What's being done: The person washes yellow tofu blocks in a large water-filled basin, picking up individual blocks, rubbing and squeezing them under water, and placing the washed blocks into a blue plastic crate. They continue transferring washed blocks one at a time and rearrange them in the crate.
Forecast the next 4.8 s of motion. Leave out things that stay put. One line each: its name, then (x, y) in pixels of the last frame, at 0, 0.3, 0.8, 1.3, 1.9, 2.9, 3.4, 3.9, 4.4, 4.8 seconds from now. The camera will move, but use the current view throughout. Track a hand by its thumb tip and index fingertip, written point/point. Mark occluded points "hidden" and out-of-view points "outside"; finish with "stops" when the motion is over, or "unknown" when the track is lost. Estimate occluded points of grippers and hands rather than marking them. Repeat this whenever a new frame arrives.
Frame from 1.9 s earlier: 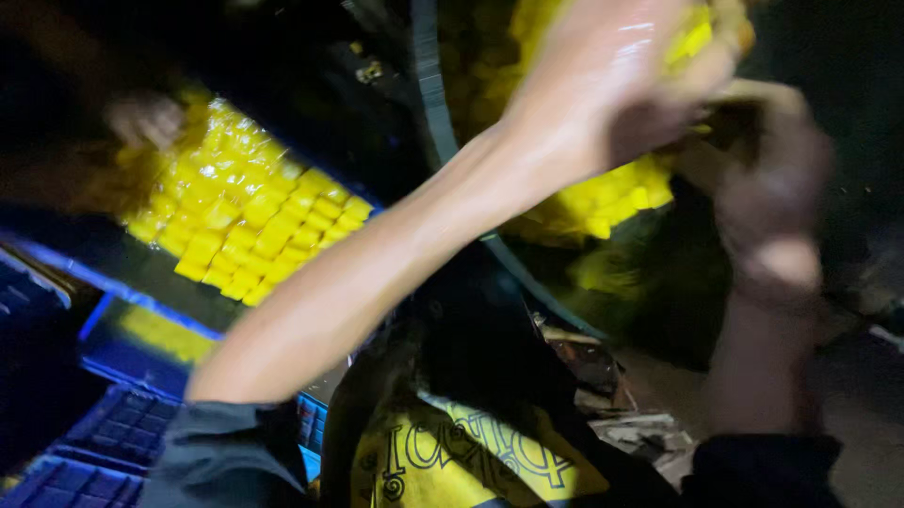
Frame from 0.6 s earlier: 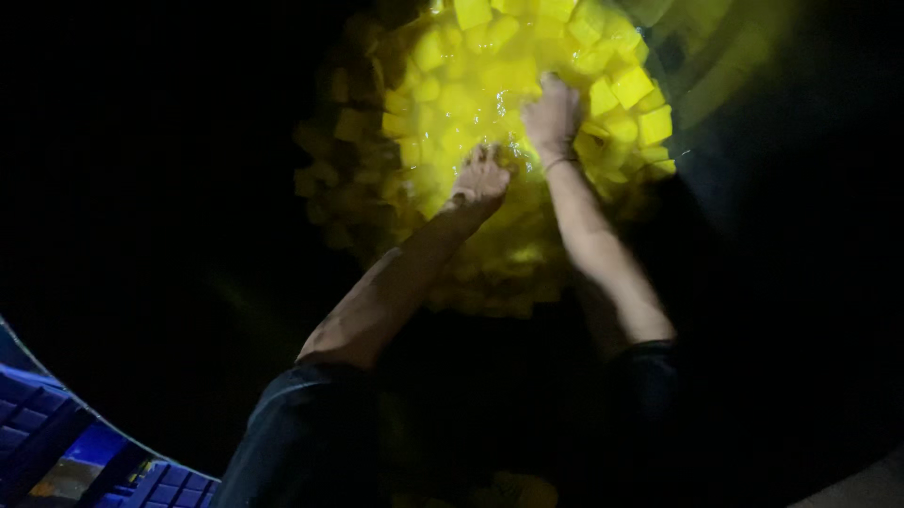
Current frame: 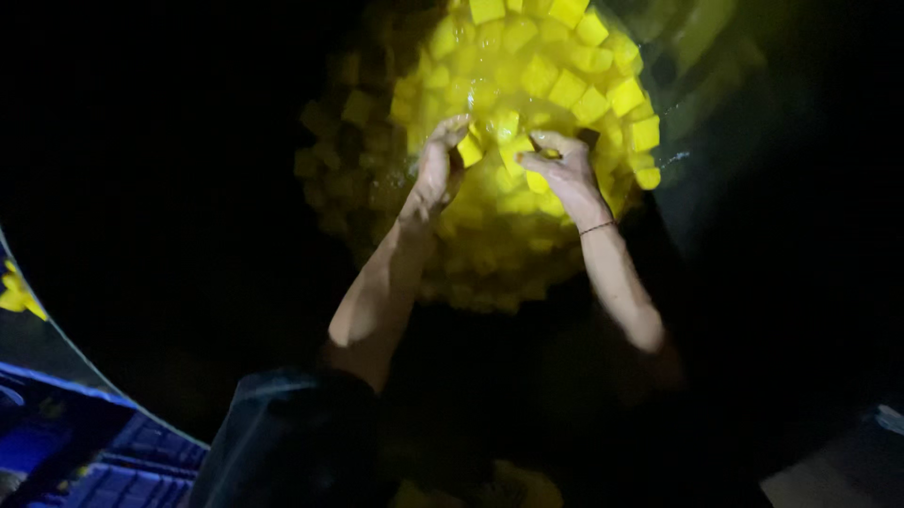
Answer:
bunch of yellow tofu blocks: (472, 147) (497, 149) (365, 158) (113, 175) hidden hidden hidden hidden hidden hidden
small stack of yellow tofu blocks: hidden hidden hidden (381, 237) (140, 290) hidden hidden hidden hidden hidden
bunch of yellow tofu blocks: hidden hidden hidden hidden hidden hidden hidden hidden (438, 164) (490, 151)
left hand: (470, 115)/(478, 103) (489, 118)/(500, 100) unknown
right hand: (496, 159)/(507, 135) (489, 147)/(501, 124) (459, 156)/(448, 139) (390, 268)/(363, 224) (146, 321)/(133, 277) (538, 320)/(542, 237) (479, 246)/(485, 232) (448, 126)/(466, 113) (464, 143)/(465, 124) (490, 167)/(502, 145)

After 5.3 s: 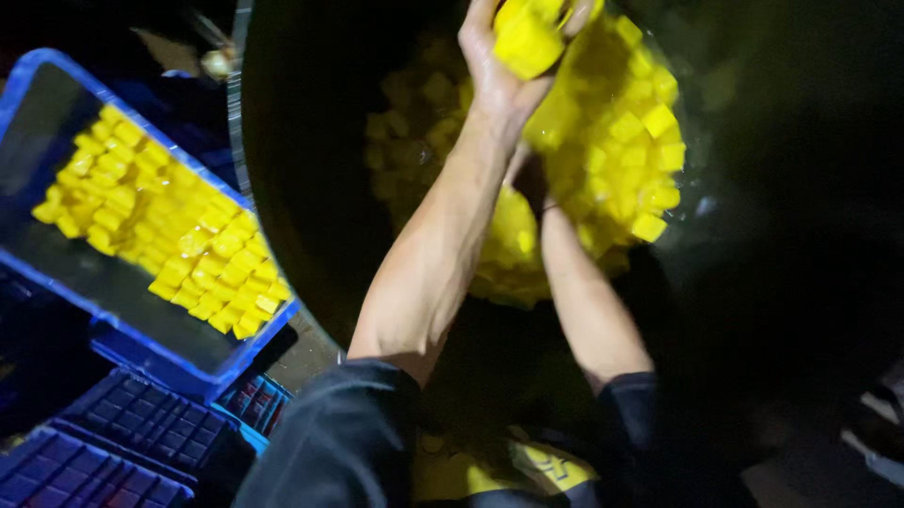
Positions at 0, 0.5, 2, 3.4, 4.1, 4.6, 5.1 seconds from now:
bunch of yellow tofu blocks: (528, 37) (247, 83) hidden hidden hidden hidden hidden
bunch of yellow tofu blocks: hidden hidden hidden hidden (538, 144) (435, 120) (236, 72)
left hand: outside (144, 32)/(198, 24) (233, 232)/(194, 219) (472, 191)/(480, 184) (536, 112)/(540, 94) unknown
right hand: (507, 115)/(508, 102) (448, 191)/(431, 155) (194, 249)/(199, 216) (521, 109)/(538, 75) (529, 151)/(542, 131) (485, 151)/(485, 144) (389, 238)/(379, 173)

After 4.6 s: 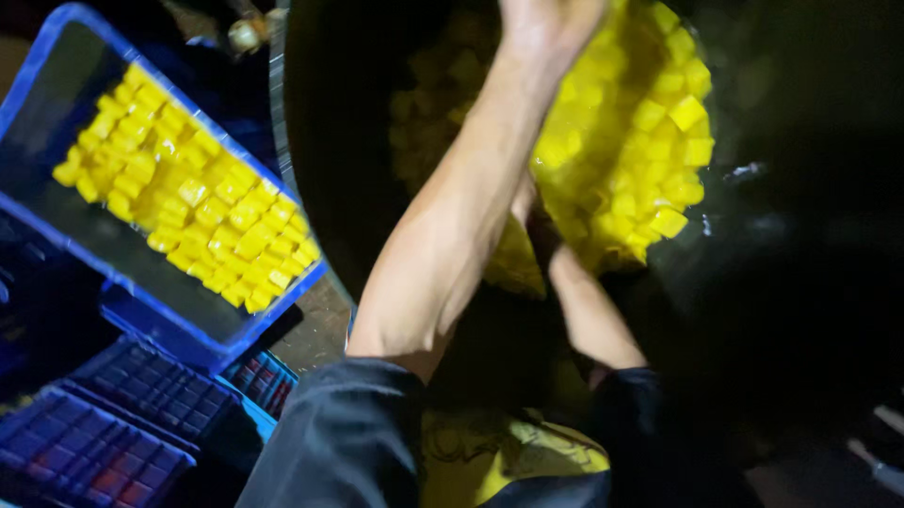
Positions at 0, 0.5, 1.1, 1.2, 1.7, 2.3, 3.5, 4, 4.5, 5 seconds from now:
bunch of yellow tofu blocks: (458, 100) (264, 37) hidden hidden hidden hidden hidden hidden hidden hidden
small stack of yellow tofu blocks: hidden (410, 185) (249, 182) (240, 137) hidden hidden hidden hidden hidden hidden
bunch of yellow tofu blocks: hidden hidden hidden hidden hidden hidden (515, 124) (569, 134) (603, 40) hidden
right hand: (503, 137)/(504, 130) (408, 214)/(402, 148) (245, 209)/(232, 175) (236, 172)/(240, 150) (252, 185)/(250, 136) (574, 226)/(588, 185) (548, 118)/(566, 96) (569, 145)/(579, 127) (580, 138)/(588, 133) (517, 196)/(504, 162)

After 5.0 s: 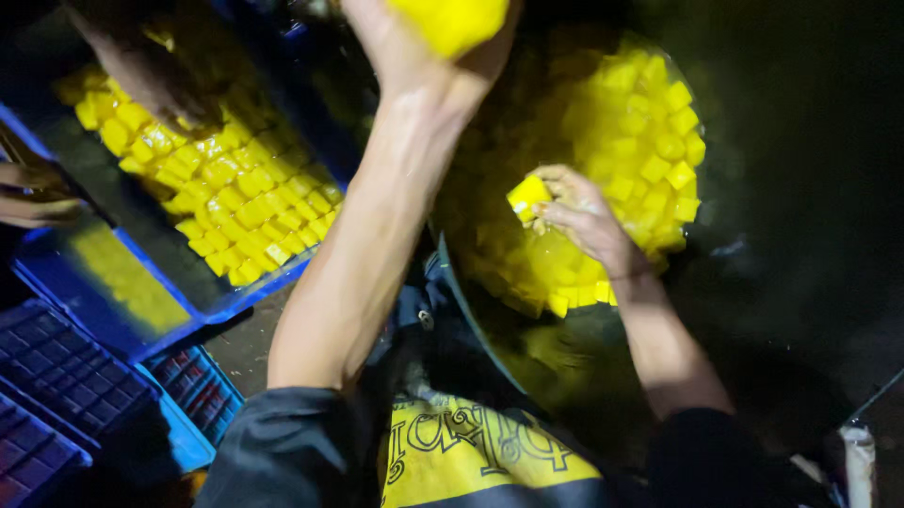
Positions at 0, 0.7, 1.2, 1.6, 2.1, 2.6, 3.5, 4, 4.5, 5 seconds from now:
small stack of yellow tofu blocks: (530, 198) (313, 212) (340, 206) hidden hidden hidden hidden hidden hidden hidden
bunch of yellow tofu blocks: hidden hidden hidden hidden hidden hidden (587, 178) (634, 107) (435, 18) (322, 247)
small stack of yellow tofu blocks: hidden hidden hidden hidden hidden hidden hidden hidden (537, 199) (326, 272)
right hand: (537, 219)/(529, 188) (304, 252)/(292, 201) (314, 239)/(335, 204) (585, 260)/(597, 231) (577, 246)/(575, 228) (591, 195)/(607, 188) (595, 180)/(606, 169) (593, 183)/(600, 181) (535, 215)/(534, 180) (299, 307)/(272, 210)

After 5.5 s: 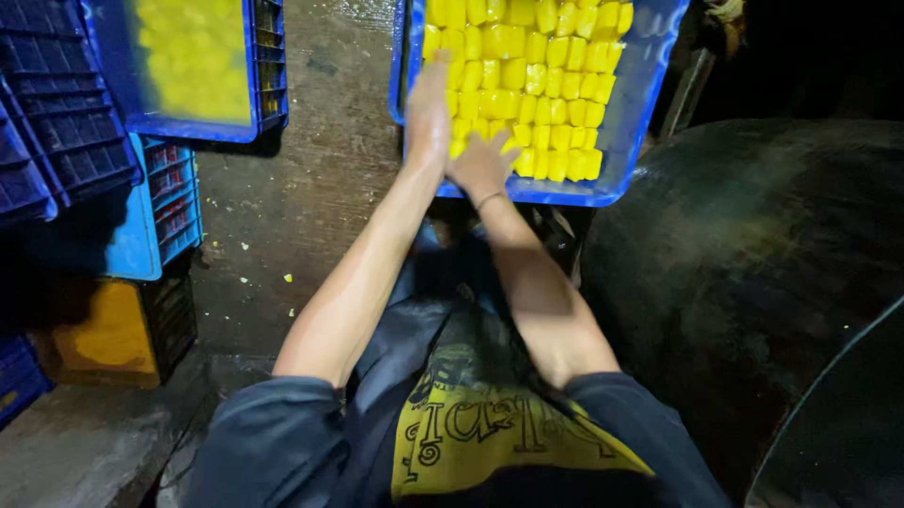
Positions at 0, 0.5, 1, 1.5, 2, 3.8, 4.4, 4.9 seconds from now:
small stack of yellow tofu blocks: hidden hidden hidden hidden hidden (777, 286) (637, 169) hidden
left hand: (441, 53)/(459, 48) (546, 97)/(508, 67) (714, 336)/(725, 336) (646, 304)/(644, 301) (673, 279)/(683, 281) outside (579, 92)/(633, 93) (538, 110)/(521, 126)
right hand: (445, 131)/(482, 100) (608, 247)/(596, 202) (677, 333)/(688, 320) (668, 309)/(673, 298) (743, 239)/(753, 245) (760, 303)/(776, 272) (598, 199)/(614, 138) (535, 138)/(562, 116)

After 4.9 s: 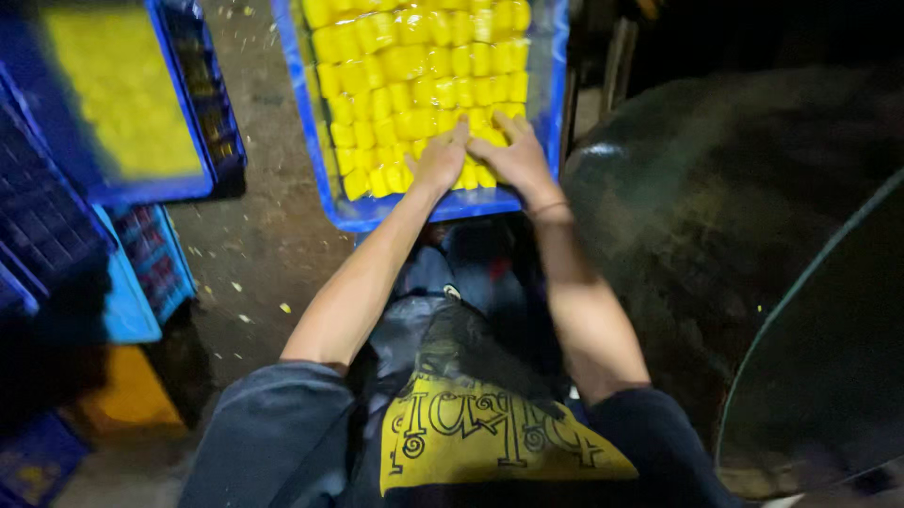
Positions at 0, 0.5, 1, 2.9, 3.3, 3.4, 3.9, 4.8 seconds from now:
bunch of yellow tofu blocks: hidden hidden hidden hidden (826, 98) (758, 105) hidden hidden
small stack of yellow tofu blocks: hidden hidden hidden hidden (718, 253) (762, 268) (521, 207) hidden
left hand: (462, 112)/(456, 127) (857, 246)/(828, 237) (602, 266)/(604, 261) unknown
right hand: (462, 143)/(488, 113) (810, 346)/(821, 329) (620, 272)/(626, 267) (659, 258)/(664, 252) (718, 274)/(709, 245) (752, 302)/(753, 252) (498, 243)/(497, 160) (559, 253)/(557, 210)

